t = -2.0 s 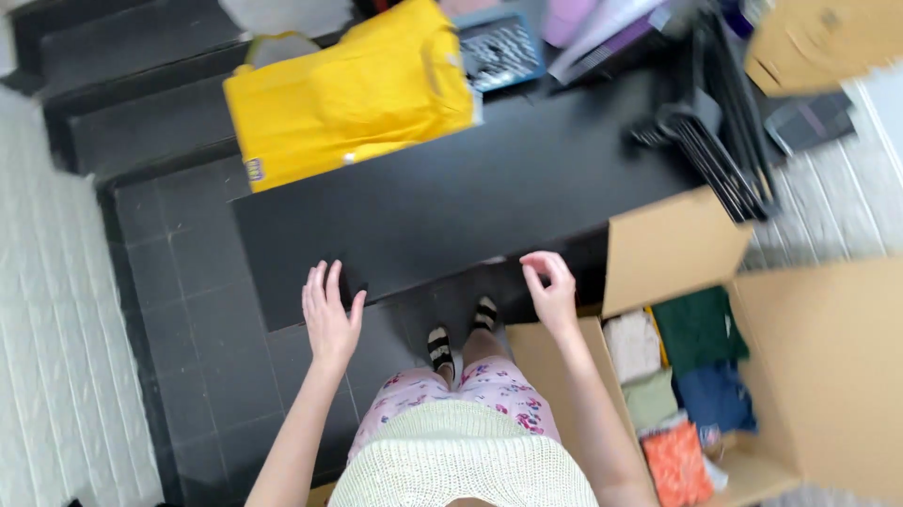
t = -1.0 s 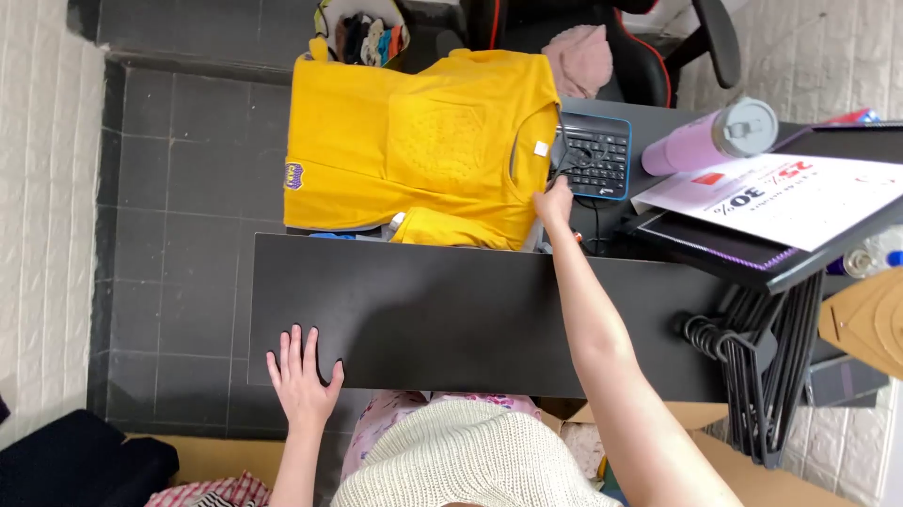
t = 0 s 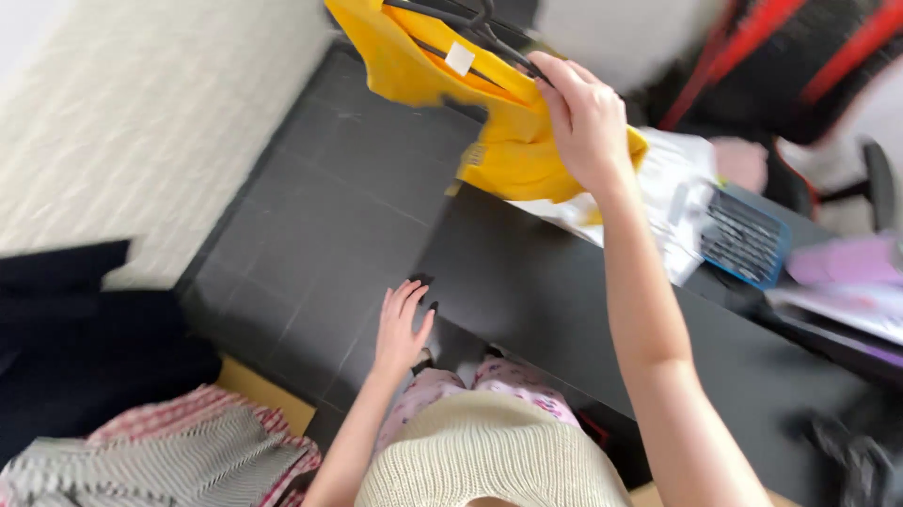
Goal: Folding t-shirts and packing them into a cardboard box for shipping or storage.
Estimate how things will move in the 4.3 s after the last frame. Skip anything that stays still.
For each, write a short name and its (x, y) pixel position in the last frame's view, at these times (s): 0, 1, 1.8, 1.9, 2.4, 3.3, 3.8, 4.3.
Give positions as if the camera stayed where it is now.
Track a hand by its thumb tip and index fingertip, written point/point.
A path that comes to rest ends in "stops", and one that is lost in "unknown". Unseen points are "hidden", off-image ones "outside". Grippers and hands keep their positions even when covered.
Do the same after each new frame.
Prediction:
yellow t-shirt: (487, 113) (291, 378) (357, 360) (370, 365) (516, 422) (624, 457) (631, 439) (661, 468)
black plastic hanger: (468, 31) (259, 339) (560, 359) (572, 370) outside outside outside outside
left hand: (432, 310)/(426, 285) (153, 392)/(160, 384) (352, 374)/(352, 384) (389, 379)/(383, 386) (548, 495)/(552, 488) (644, 491)/(632, 458) (688, 488)/(679, 480) (713, 498)/(721, 489)
right hand: (544, 83)/(529, 57) (282, 323)/(296, 326) (582, 372)/(565, 374) (594, 398)/(575, 414) (661, 505)/outside outside (896, 481)/(897, 487) (871, 484)/outside

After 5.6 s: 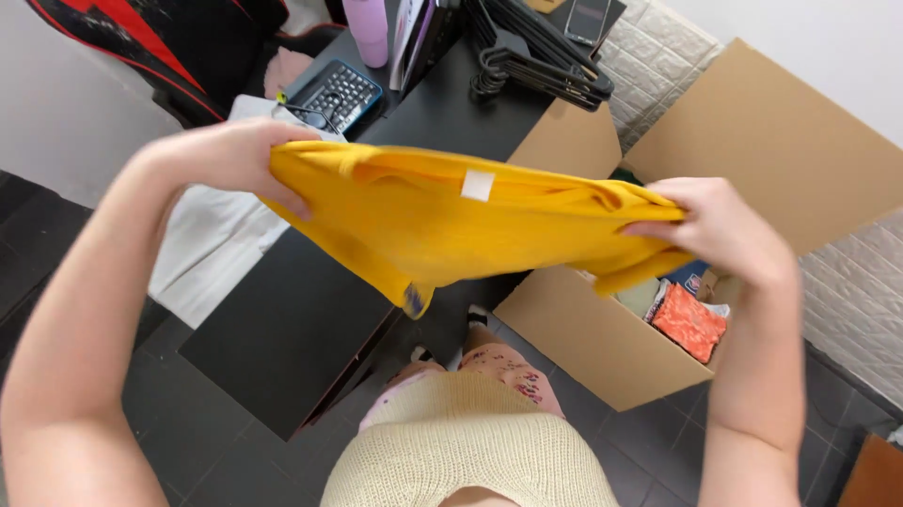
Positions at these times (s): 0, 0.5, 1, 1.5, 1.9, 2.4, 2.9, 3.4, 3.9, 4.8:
yellow t-shirt: (466, 218) (493, 116) (324, 177) (361, 238) (368, 223) (381, 219) (392, 187) (376, 192) (378, 215) (374, 227)
right hand: (629, 232)/(633, 214) (796, 10)/(775, 15) (449, 302)/(426, 281) (372, 308)/(367, 293) (477, 148)/(496, 130) (484, 153)/(473, 132) (507, 145)/(507, 136) (475, 131)/(475, 102) (419, 128)/(412, 96) (512, 147)/(534, 140)

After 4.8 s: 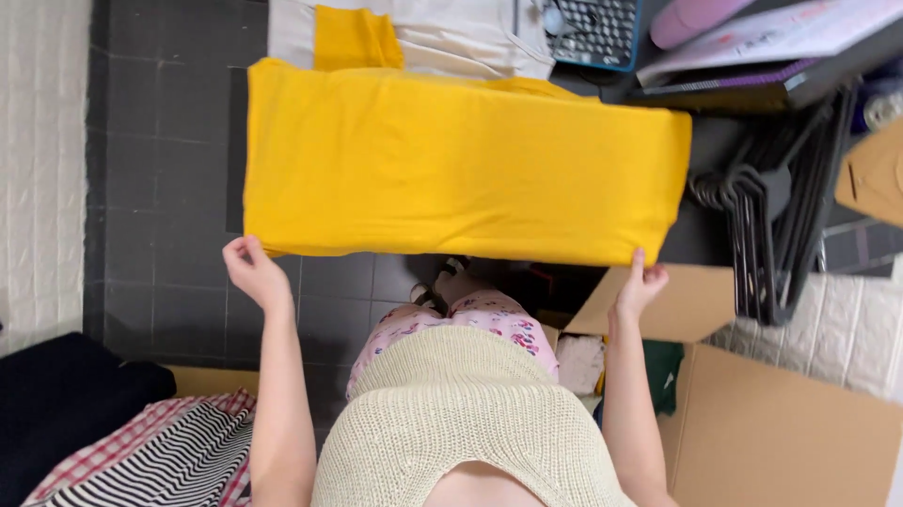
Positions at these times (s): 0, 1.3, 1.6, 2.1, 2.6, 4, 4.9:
yellow t-shirt: (463, 166) (457, 224) (455, 206) (467, 163) (461, 145) (416, 139) (451, 138)
left hand: (252, 234)/(250, 241) (284, 331)/(292, 320) (246, 239)/(259, 242) (261, 88)/(278, 80) (276, 207)/(258, 200) (251, 217)/(245, 224) (355, 155)/(326, 120)
right hand: (636, 247)/(657, 262) (637, 328)/(656, 315) (678, 285)/(676, 277) (663, 185)/(674, 172) (580, 201)/(598, 177) (321, 55)/(308, 51) (543, 158)/(572, 117)

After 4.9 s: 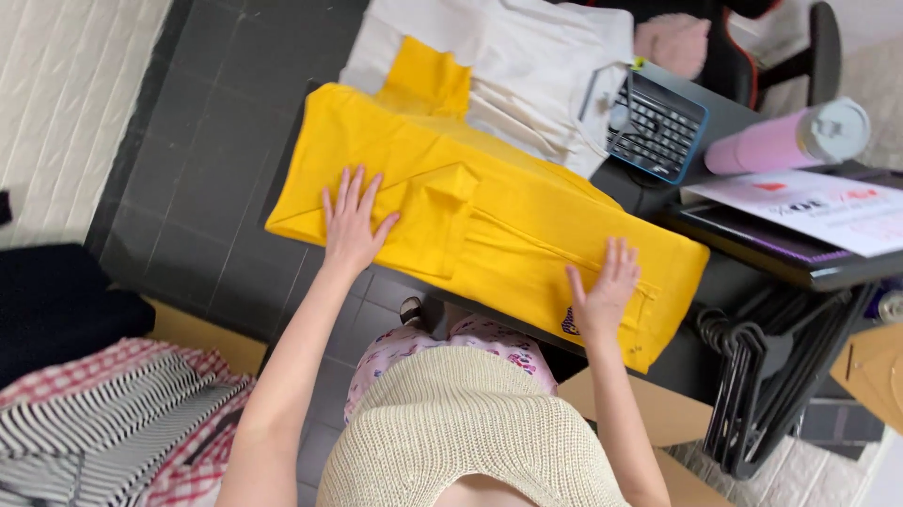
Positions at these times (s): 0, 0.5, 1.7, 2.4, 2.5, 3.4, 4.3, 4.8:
yellow t-shirt: (487, 223) (497, 226) (495, 218) (500, 213) (514, 203) (481, 246) (474, 261) (489, 249)
left hand: (394, 210)/(378, 171) (395, 233)/(382, 194) (519, 119)/(516, 123) (413, 63)/(423, 43) (404, 37)/(409, 27) (322, 251)/(342, 236) (366, 245)/(376, 237) (414, 204)/(416, 191)
right hand: (566, 266)/(605, 239) (592, 294)/(632, 270) (532, 151)/(540, 146) (676, 219)/(688, 200) (702, 227)/(712, 214) (637, 323)/(639, 309) (357, 272)/(382, 226) (443, 249)/(450, 221)

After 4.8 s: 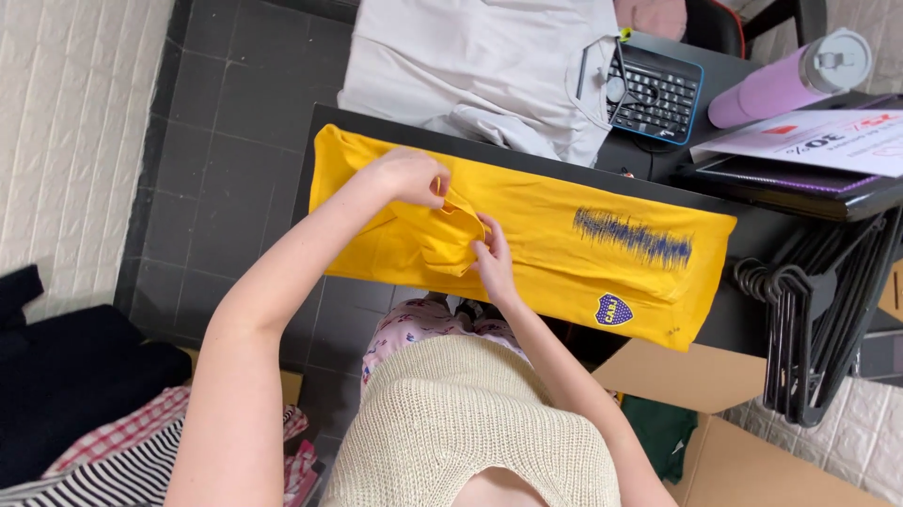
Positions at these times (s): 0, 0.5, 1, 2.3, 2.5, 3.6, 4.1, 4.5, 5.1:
yellow t-shirt: (519, 237) (519, 236) (512, 229) (516, 231) (495, 230) (465, 227) (534, 228) (540, 236) (547, 232)
left hand: (440, 204)/(440, 191) (474, 170)/(483, 157) (443, 213)/(431, 153) (504, 265)/(501, 201) (504, 266)/(500, 203) (361, 264)/(355, 265) (493, 298)/(484, 290) (575, 318)/(587, 294) (533, 261)/(518, 219)
right hand: (475, 243)/(477, 216) (494, 194)/(494, 195) (482, 242)/(517, 194) (619, 240)/(638, 224) (535, 241)/(544, 210) (393, 172)/(366, 150) (528, 138)/(519, 136) (628, 197)/(611, 191) (593, 285)/(576, 258)

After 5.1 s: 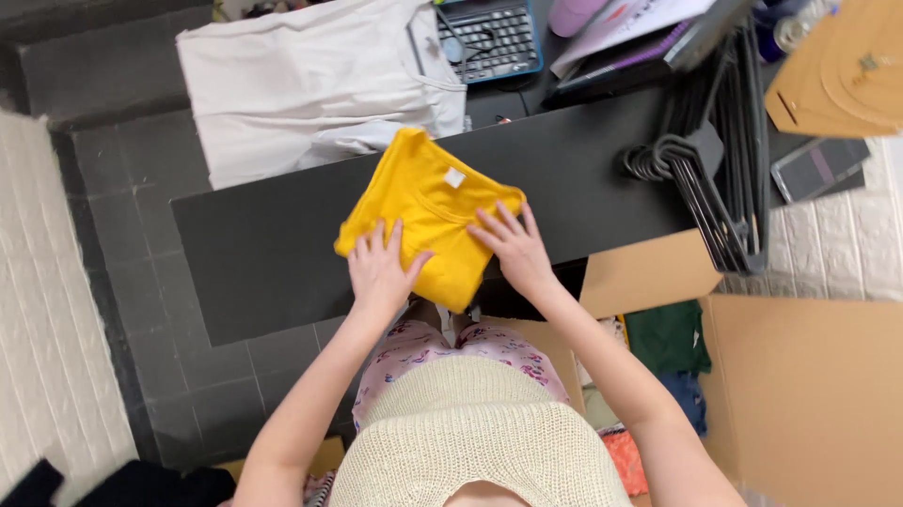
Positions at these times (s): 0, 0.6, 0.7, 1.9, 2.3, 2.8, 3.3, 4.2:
yellow t-shirt: (430, 218) (478, 292) (489, 315) outside (778, 483) (751, 442) (739, 435) (751, 431)
left hand: (428, 251)/(398, 219) (427, 262)/(407, 240) (425, 268)/(419, 252) (661, 468)/(644, 444) (705, 417)/(701, 401) (680, 386)/(695, 375) (640, 385)/(687, 385) (512, 378)/(523, 368)
right hand: (500, 244)/(470, 228) (473, 286)/(490, 274) (487, 307)/(505, 288) outside (710, 478)/(711, 476) (685, 437)/(705, 446) (662, 431)/(704, 422) (595, 398)/(599, 387)

